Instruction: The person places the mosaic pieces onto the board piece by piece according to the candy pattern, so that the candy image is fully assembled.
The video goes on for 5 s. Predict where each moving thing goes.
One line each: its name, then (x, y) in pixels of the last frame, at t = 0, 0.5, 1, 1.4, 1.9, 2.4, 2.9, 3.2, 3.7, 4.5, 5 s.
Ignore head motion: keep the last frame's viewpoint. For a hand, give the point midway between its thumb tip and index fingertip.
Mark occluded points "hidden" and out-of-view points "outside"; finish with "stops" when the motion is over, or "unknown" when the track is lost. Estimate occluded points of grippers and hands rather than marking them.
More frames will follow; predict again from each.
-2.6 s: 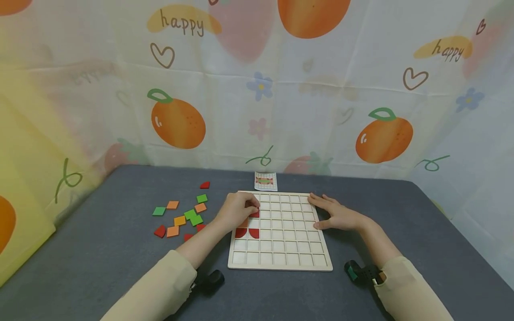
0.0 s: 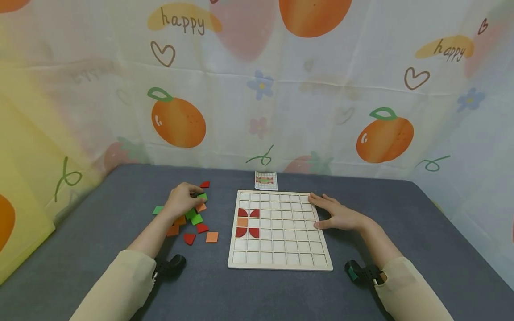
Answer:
light green square tile: (202, 197) (203, 198) (203, 196) (203, 196) (208, 196) (226, 200) (242, 207) (249, 212) (254, 218) (254, 222) (255, 222)
left hand: (201, 195) (201, 196) (202, 196) (202, 197) (206, 193) (222, 196) (237, 203) (244, 208) (251, 215) (251, 219) (251, 219)

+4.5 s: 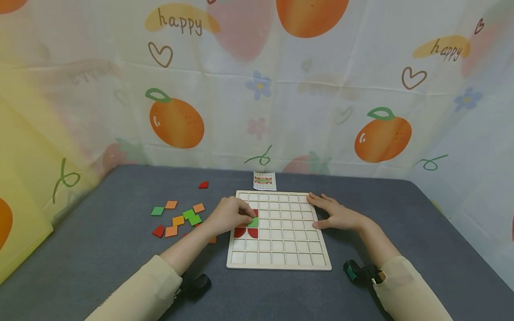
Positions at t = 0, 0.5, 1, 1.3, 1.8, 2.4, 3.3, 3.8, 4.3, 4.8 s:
teal green square tile: (157, 211) (157, 211) (157, 211) (157, 211) (157, 211) (157, 210) (155, 209) (155, 209) (157, 209) (165, 194)
left hand: (250, 219) (250, 220) (246, 216) (229, 209) (191, 198) (156, 208) (153, 212) (153, 210) (155, 209) (163, 195)

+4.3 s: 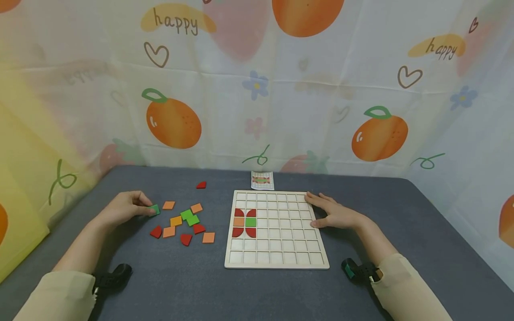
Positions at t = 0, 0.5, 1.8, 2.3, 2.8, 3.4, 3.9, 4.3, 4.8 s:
teal green square tile: (154, 210) (162, 195) (235, 213) (260, 216) (263, 221) stops
left hand: (152, 209) (160, 196) (232, 210) (256, 214) (259, 219) (259, 221) (259, 220) (249, 211) (209, 194)

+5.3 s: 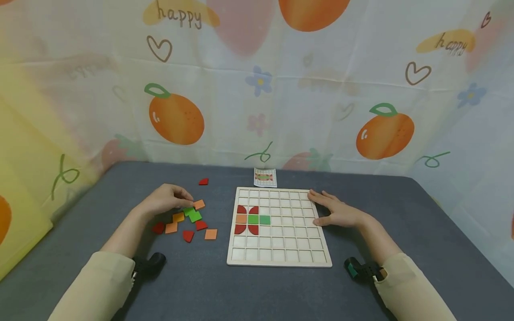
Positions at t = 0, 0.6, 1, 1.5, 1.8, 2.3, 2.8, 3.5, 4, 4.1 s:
light green square tile: (190, 211) (190, 210) (189, 209) (190, 209) (190, 208) (191, 208) (195, 204) (220, 203) (253, 211) (259, 213)
left hand: (191, 203) (188, 209) (188, 208) (189, 209) (189, 209) (190, 205) (194, 202) (217, 201) (248, 210) (255, 212)

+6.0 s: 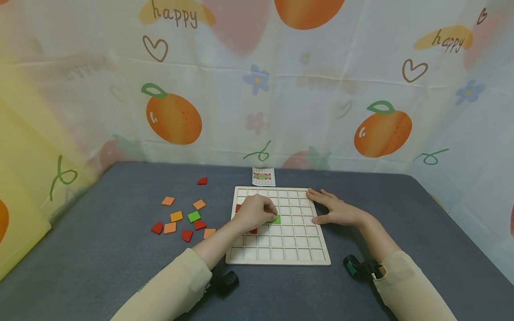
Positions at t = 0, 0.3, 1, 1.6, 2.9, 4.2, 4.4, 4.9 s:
left hand: (272, 216) (272, 215) (248, 202) (216, 200) (191, 217) (192, 217) (192, 217) (194, 213)

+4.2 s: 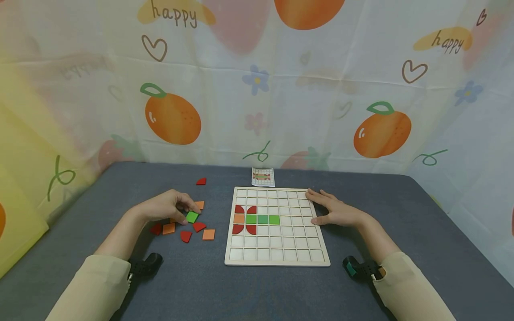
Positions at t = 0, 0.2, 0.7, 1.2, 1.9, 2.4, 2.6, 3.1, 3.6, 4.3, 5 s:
light green square tile: (192, 217) (191, 216) (192, 214) (208, 209) (234, 206) (268, 211) (277, 212) (286, 216) stops
left hand: (191, 217) (191, 217) (193, 213) (207, 209) (233, 206) (267, 210) (275, 211) (284, 214) (285, 217) (283, 218) (275, 200)

